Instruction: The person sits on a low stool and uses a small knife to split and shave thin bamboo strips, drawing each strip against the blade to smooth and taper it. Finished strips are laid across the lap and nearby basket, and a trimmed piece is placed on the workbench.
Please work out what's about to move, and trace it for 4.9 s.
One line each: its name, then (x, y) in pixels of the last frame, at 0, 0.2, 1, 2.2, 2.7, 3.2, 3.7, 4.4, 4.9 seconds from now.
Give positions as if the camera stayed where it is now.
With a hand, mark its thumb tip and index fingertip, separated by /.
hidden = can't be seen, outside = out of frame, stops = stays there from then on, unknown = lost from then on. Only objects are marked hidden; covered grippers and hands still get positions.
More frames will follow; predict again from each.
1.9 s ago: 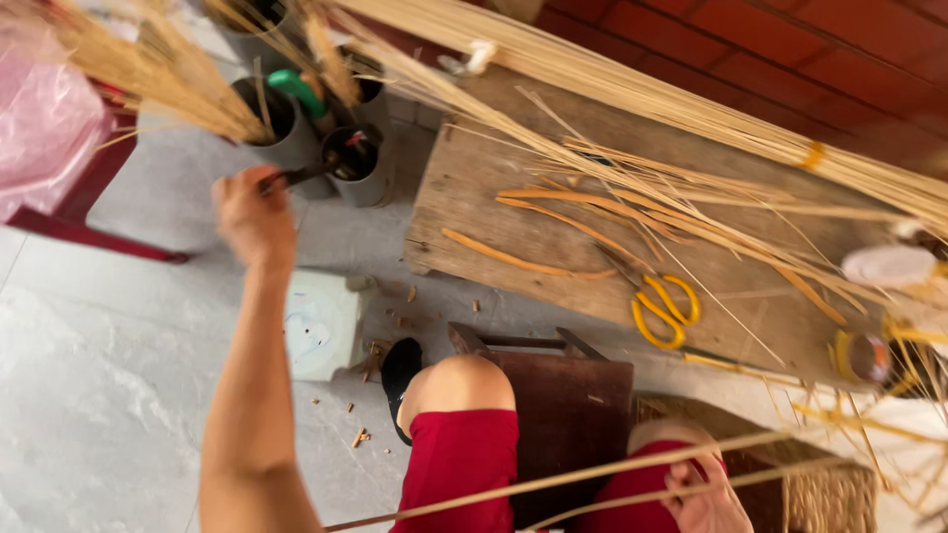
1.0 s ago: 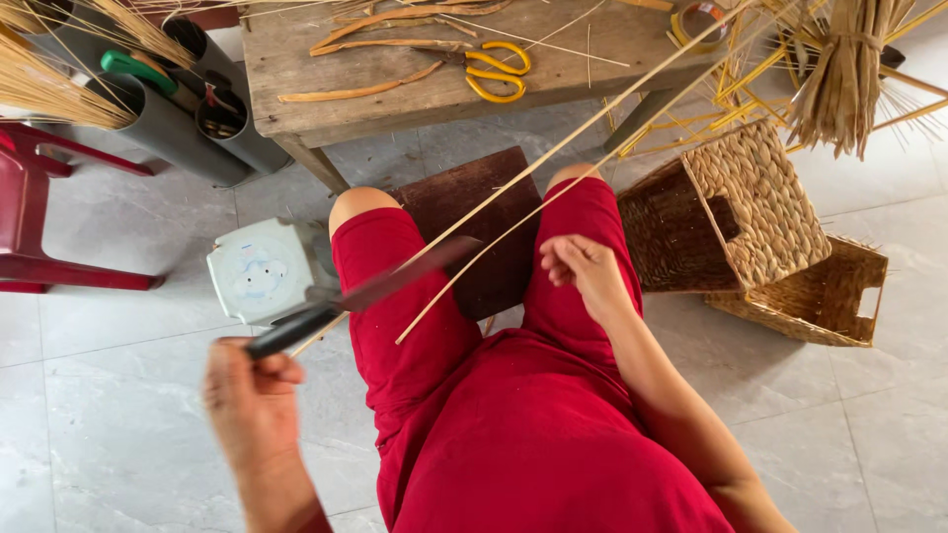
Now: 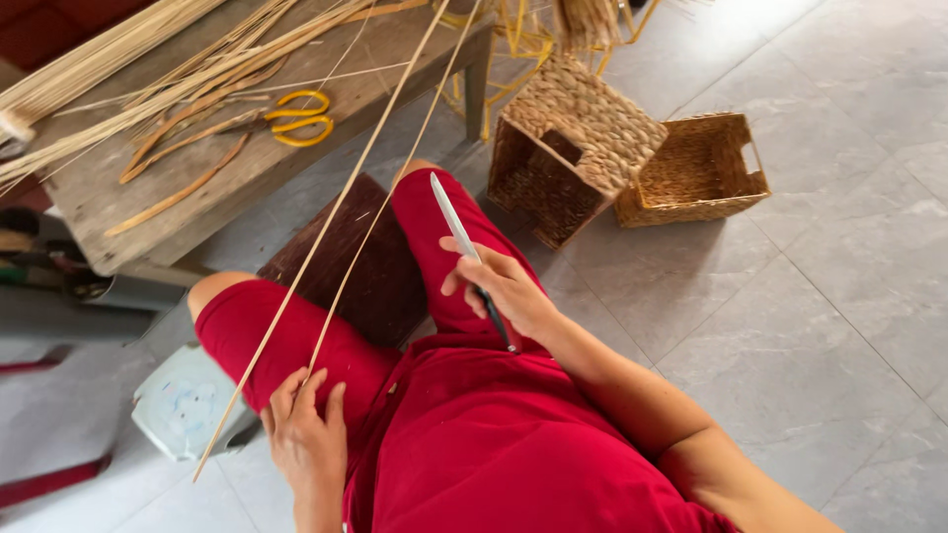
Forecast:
small black-handled knife: (471, 259) (474, 276) (434, 329) (428, 329) (438, 381) (449, 408) (475, 382) (545, 366) (546, 365)
long thin bamboo strip: (400, 175) (394, 196) (390, 190) (411, 191) (404, 196) (406, 209) (407, 207) (419, 190) (413, 189)
left hand: (342, 389)/(315, 372) (332, 376)/(314, 366) (332, 402)/(327, 386) (320, 392)/(319, 370) (338, 397)/(342, 374) (331, 422)/(338, 407) (379, 395)/(388, 380) (486, 342)/(482, 326) (486, 343)/(481, 328)
right hand: (468, 260)/(444, 247) (477, 258)/(447, 270) (450, 349)/(425, 333) (412, 320)/(380, 308) (458, 407)/(406, 328) (461, 439)/(406, 352) (489, 382)/(429, 327) (565, 366)/(515, 314) (567, 367)/(517, 319)

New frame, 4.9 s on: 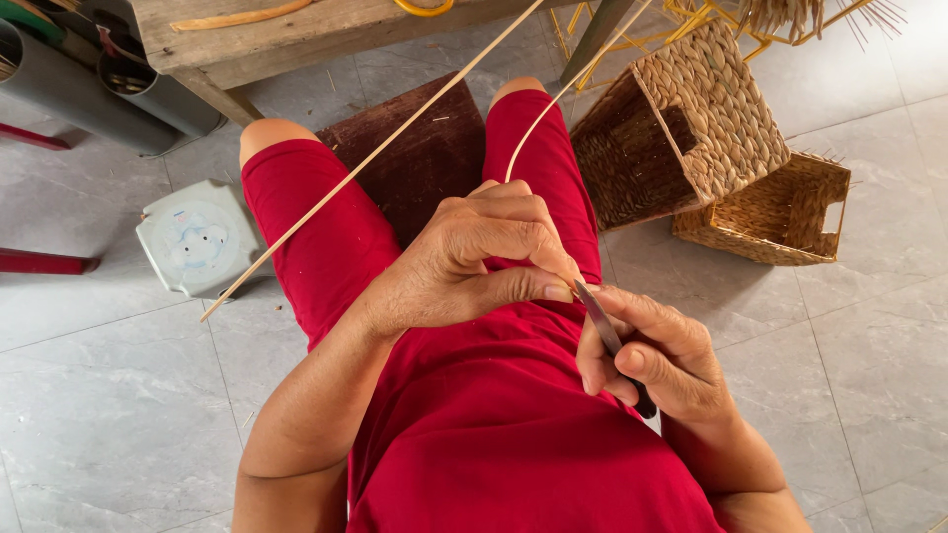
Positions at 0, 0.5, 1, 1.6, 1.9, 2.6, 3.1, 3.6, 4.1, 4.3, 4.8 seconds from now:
small black-handled knife: (612, 345) (610, 342) (607, 337) (610, 334) (606, 330) (588, 330) (591, 345) (592, 329) (553, 308) (552, 305) (529, 316)
long thin bamboo strip: (550, 107) (545, 108) (540, 101) (537, 100) (532, 99) (541, 108) (531, 128) (521, 119) (524, 120) (533, 122) (565, 146)
left hand: (570, 302)/(571, 285) (568, 299)/(567, 285) (569, 294)/(569, 281) (567, 295)/(563, 281) (564, 294)/(557, 279) (554, 299)/(559, 271) (525, 274)/(553, 271) (525, 257)/(550, 254) (532, 290)/(510, 264) (525, 286)/(512, 271) (486, 294)/(499, 285)
right hand: (632, 355)/(600, 289) (624, 354)/(590, 292) (620, 353)/(591, 284) (621, 345)/(589, 278) (622, 337)/(588, 279) (607, 338)/(584, 304) (610, 358)/(570, 309) (618, 332)/(577, 300) (565, 322)/(535, 273) (563, 321)/(538, 268) (530, 332)/(529, 269)

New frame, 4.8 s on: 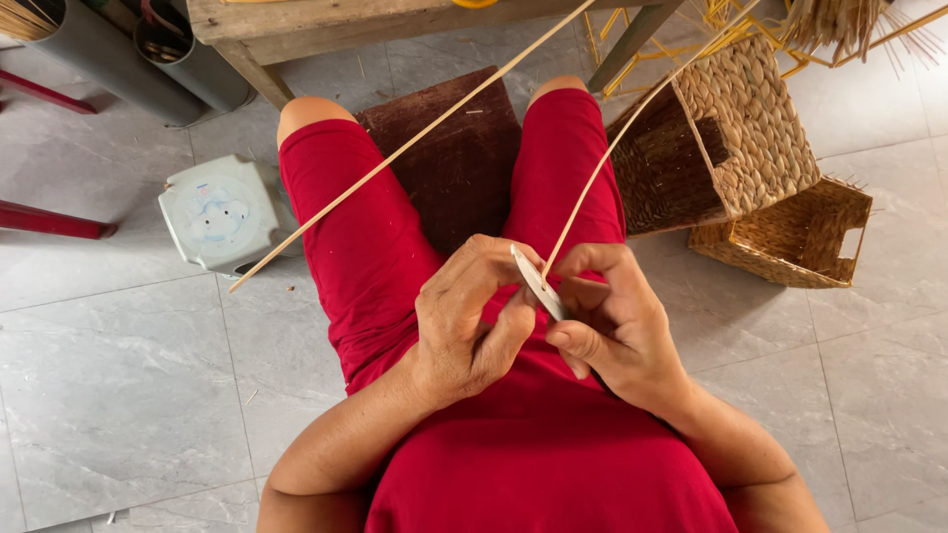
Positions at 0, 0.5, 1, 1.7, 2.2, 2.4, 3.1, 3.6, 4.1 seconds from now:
small black-handled knife: (560, 312) (548, 326) (543, 320) (533, 322) (522, 318) (515, 316) (505, 282) (500, 295) (499, 294)
long thin bamboo strip: (613, 145) (627, 161) (603, 165) (578, 166) (545, 162) (535, 171) (555, 174) (541, 183) (542, 193)
left hand: (520, 287)/(534, 278) (519, 306)/(521, 300) (518, 307)/(518, 303) (497, 313)/(508, 309) (486, 331)/(499, 326) (476, 332)/(481, 335) (470, 337)/(458, 310) (458, 348)/(460, 356) (442, 363)/(443, 375)
right hand: (561, 328)/(562, 266) (538, 350)/(533, 271) (537, 340)/(536, 278) (525, 340)/(521, 288) (517, 333)/(510, 293) (501, 324)/(491, 283) (487, 292)/(503, 253) (494, 300)/(493, 266) (488, 302)/(494, 267)

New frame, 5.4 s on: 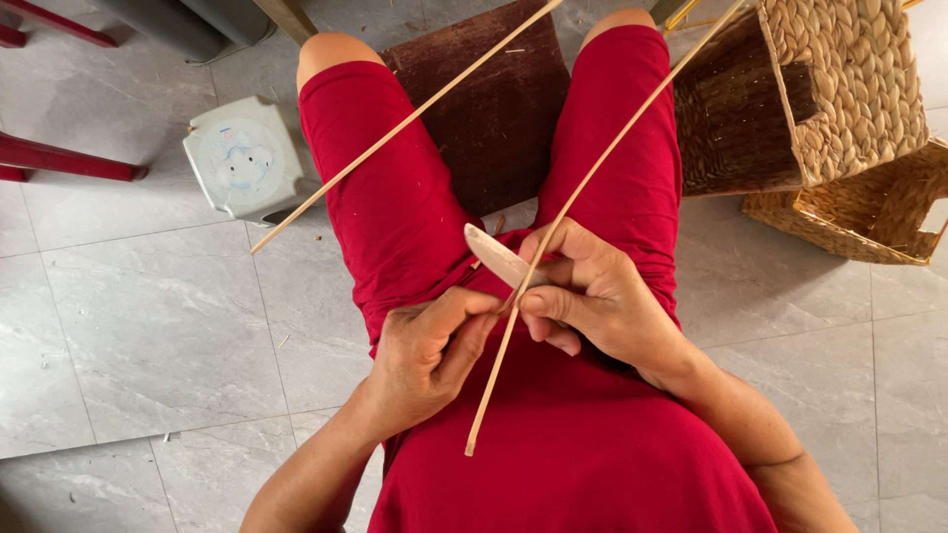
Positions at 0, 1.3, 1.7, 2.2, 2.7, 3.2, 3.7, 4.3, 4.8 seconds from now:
small black-handled knife: (536, 283) (536, 281) (580, 244) (552, 258) (576, 250) (548, 254) (539, 263) (563, 239) (543, 254)
long thin bamboo strip: (567, 204) (565, 219) (572, 227) (548, 238) (560, 241) (532, 251) stops
left hand: (489, 314)/(493, 308) (456, 373)/(459, 385) (436, 390)/(444, 357) (513, 291)/(504, 305) (465, 351)/(464, 361) (486, 313)/(489, 314) (485, 298)/(483, 316) (454, 324)/(461, 333) (510, 278)/(501, 289)
right hand: (529, 291)/(524, 266) (527, 286)/(524, 260) (567, 246)/(575, 219) (538, 264)/(543, 241) (566, 244)/(563, 224) (537, 259)/(543, 237) (528, 264)/(529, 244) (546, 238)/(553, 221) (534, 255)/(535, 237)

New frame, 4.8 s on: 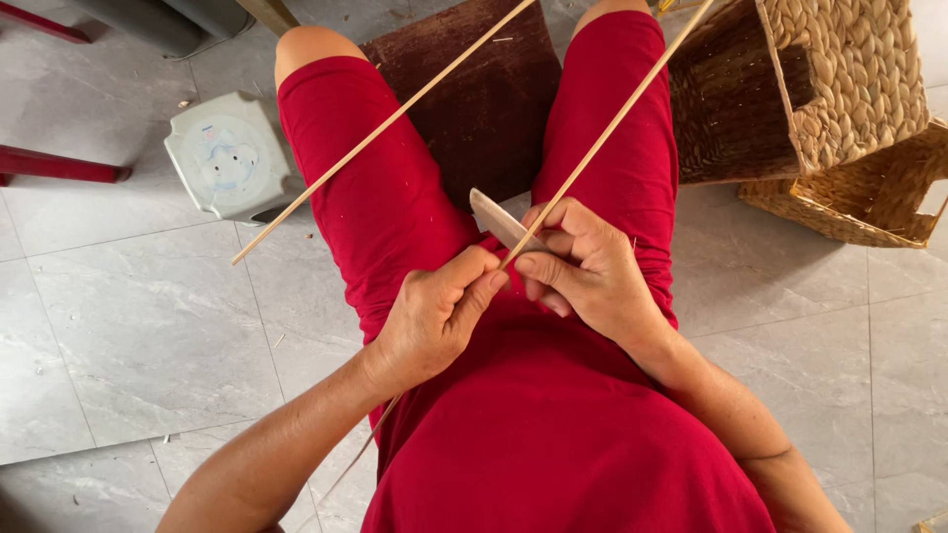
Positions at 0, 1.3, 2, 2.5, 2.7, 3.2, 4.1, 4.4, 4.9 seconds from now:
small black-handled knife: (535, 253) (539, 249) (569, 227) (540, 248) (557, 239) (553, 241) (571, 227) (554, 236) (555, 241)
left hand: (501, 279)/(493, 289) (504, 275)/(500, 282) (468, 318)/(469, 314) (505, 273)/(496, 283) (481, 300)/(476, 306) (494, 288)/(493, 293) (467, 313)/(465, 312) (516, 256)/(514, 271) (487, 298)/(475, 302)
right hand: (526, 255)/(526, 236) (531, 247)/(533, 233) (557, 220)/(561, 201) (530, 247)/(534, 228) (546, 231)/(548, 215) (538, 235)/(547, 221) (558, 213)/(559, 198) (537, 236)/(543, 222) (545, 232)/(544, 220)

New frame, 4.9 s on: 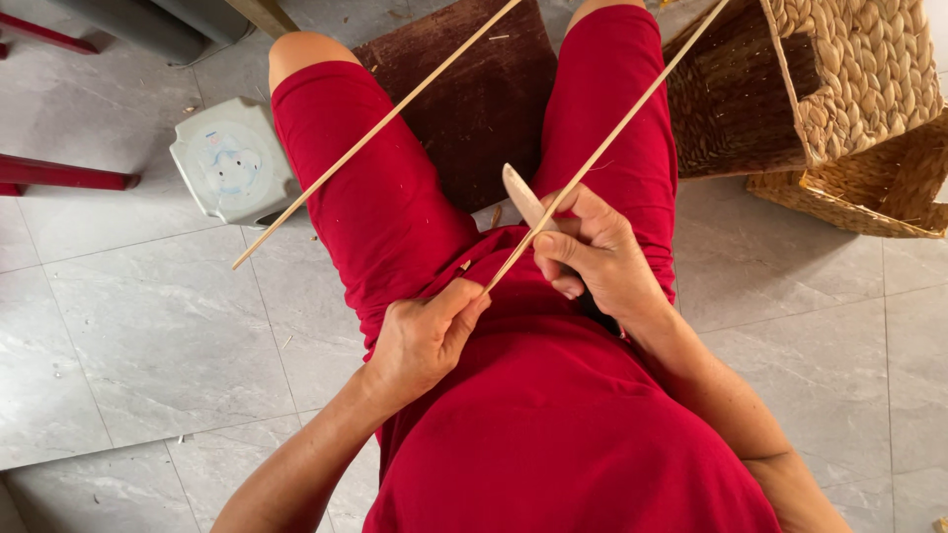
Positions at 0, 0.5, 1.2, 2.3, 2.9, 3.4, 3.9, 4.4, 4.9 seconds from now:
small black-handled knife: (554, 240) (555, 236) (550, 236) (551, 238) (554, 236) (557, 233) (564, 230) (557, 229) (577, 218)
left hand: (486, 299)/(475, 303) (490, 298)/(485, 298) (479, 300)/(471, 301) (483, 292)/(475, 295) (504, 274)/(498, 281) (486, 286)/(477, 283) (482, 304)/(479, 302) (497, 272)/(490, 273) (466, 307)/(461, 299)
right hand: (543, 231)/(543, 219) (545, 229)/(549, 221) (541, 226)/(538, 216) (535, 229)/(536, 220) (542, 230)/(545, 217) (548, 223)/(547, 216) (552, 219)/(559, 215) (542, 221)/(547, 216) (565, 203)/(568, 205)

